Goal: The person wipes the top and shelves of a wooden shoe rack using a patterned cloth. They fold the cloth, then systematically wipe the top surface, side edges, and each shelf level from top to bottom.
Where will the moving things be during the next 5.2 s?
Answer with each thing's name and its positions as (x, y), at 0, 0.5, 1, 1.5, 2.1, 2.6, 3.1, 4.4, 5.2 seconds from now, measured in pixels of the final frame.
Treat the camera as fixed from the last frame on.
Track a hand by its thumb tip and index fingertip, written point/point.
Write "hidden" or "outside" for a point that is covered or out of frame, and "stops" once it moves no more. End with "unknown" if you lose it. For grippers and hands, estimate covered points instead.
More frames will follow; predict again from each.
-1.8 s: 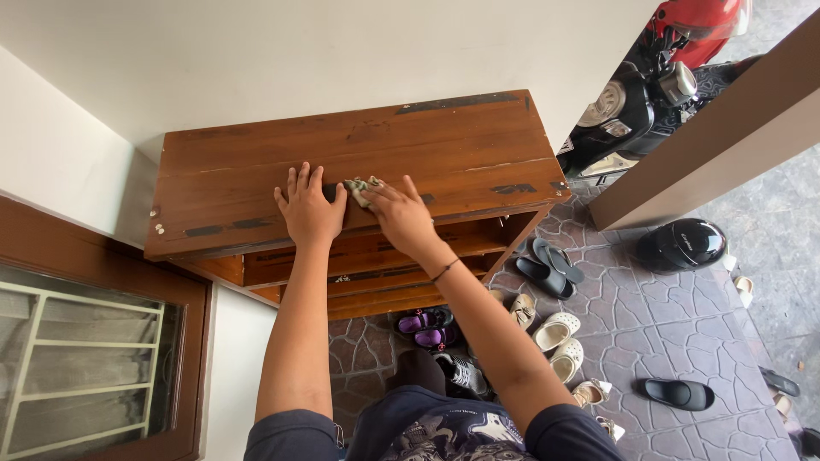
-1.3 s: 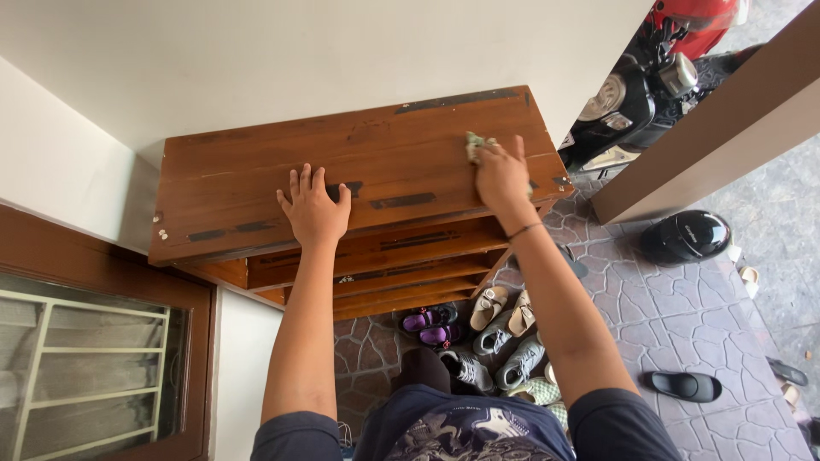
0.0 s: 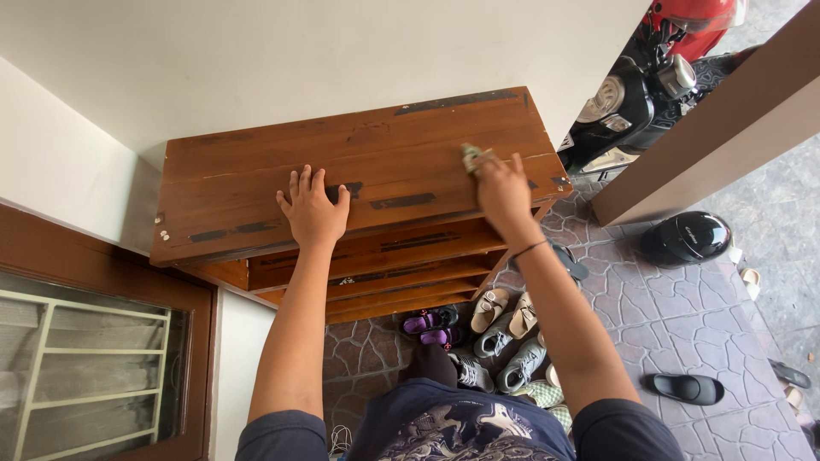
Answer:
green camouflage cloth: (475, 158) (420, 162) (444, 157) (474, 127) (346, 169) (502, 146) (463, 193) (410, 201) (413, 200)
right hand: (484, 174)/(477, 166) (436, 173)/(431, 166) (452, 171)/(450, 166) (486, 145)/(484, 130) (370, 185)/(356, 172) (499, 172)/(499, 150) (473, 221)/(464, 204) (417, 229)/(409, 204) (424, 225)/(414, 206)

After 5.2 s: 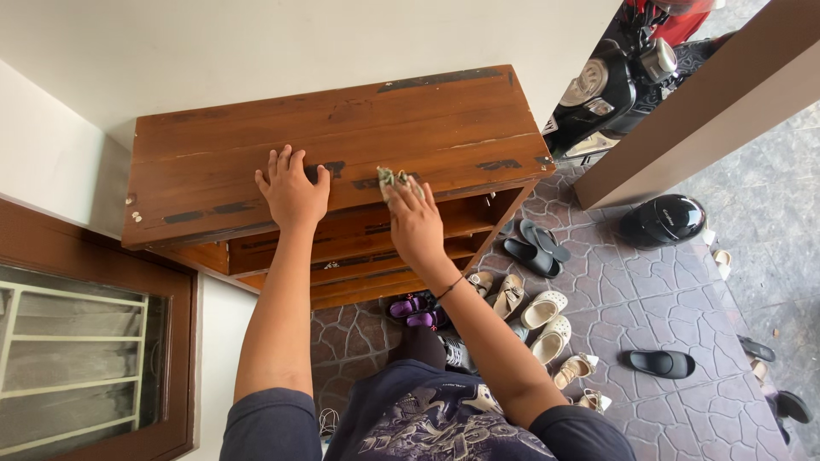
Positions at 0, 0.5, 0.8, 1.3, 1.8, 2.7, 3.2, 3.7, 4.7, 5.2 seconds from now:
green camouflage cloth: (392, 181) (526, 150) (416, 171) (498, 156) (501, 156) (503, 139) (372, 181) (387, 180) (240, 193) (264, 199)
left hand: (320, 170)/(301, 155) (321, 169)/(304, 156) (320, 169)/(303, 156) (320, 169)/(302, 156) (319, 168)/(301, 155) (317, 173)/(302, 161) (319, 171)/(307, 167) (376, 153)/(338, 141) (279, 195)/(250, 177) (294, 200)/(262, 187)
right hand: (403, 206)/(393, 186) (523, 167)/(524, 152) (426, 197)/(422, 176) (492, 176)/(493, 164) (505, 174)/(503, 164) (493, 160)/(497, 141) (407, 143)/(411, 112) (444, 155)/(456, 130) (454, 146)/(460, 135) (453, 146)/(459, 133)

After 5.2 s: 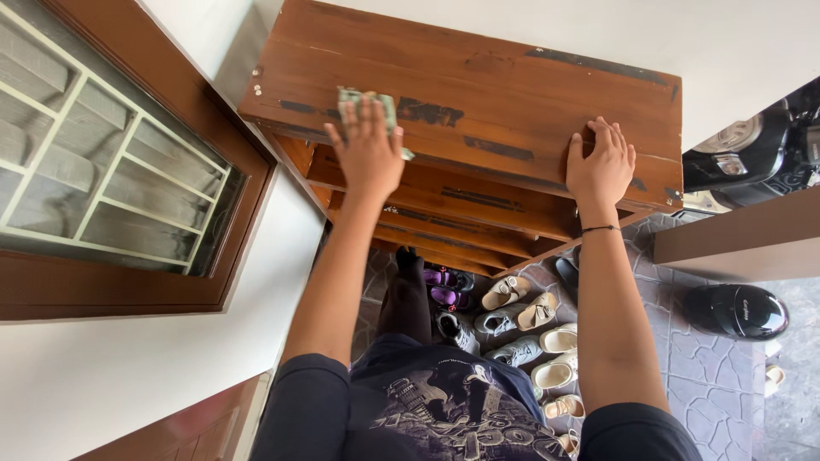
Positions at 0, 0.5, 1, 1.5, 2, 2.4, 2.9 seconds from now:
green camouflage cloth: (368, 111) (371, 103) (401, 117) (287, 84) (312, 25) (460, 96) (283, 95)
left hand: (398, 124)/(372, 98) (415, 136)/(383, 98) (423, 132)/(408, 105) (290, 79)/(274, 58) (332, 24)/(316, 4) (475, 120)/(483, 92) (311, 105)/(304, 78)
right hand: (579, 136)/(591, 125) (587, 139)/(600, 129) (586, 143)/(598, 133) (587, 152)/(601, 141) stops

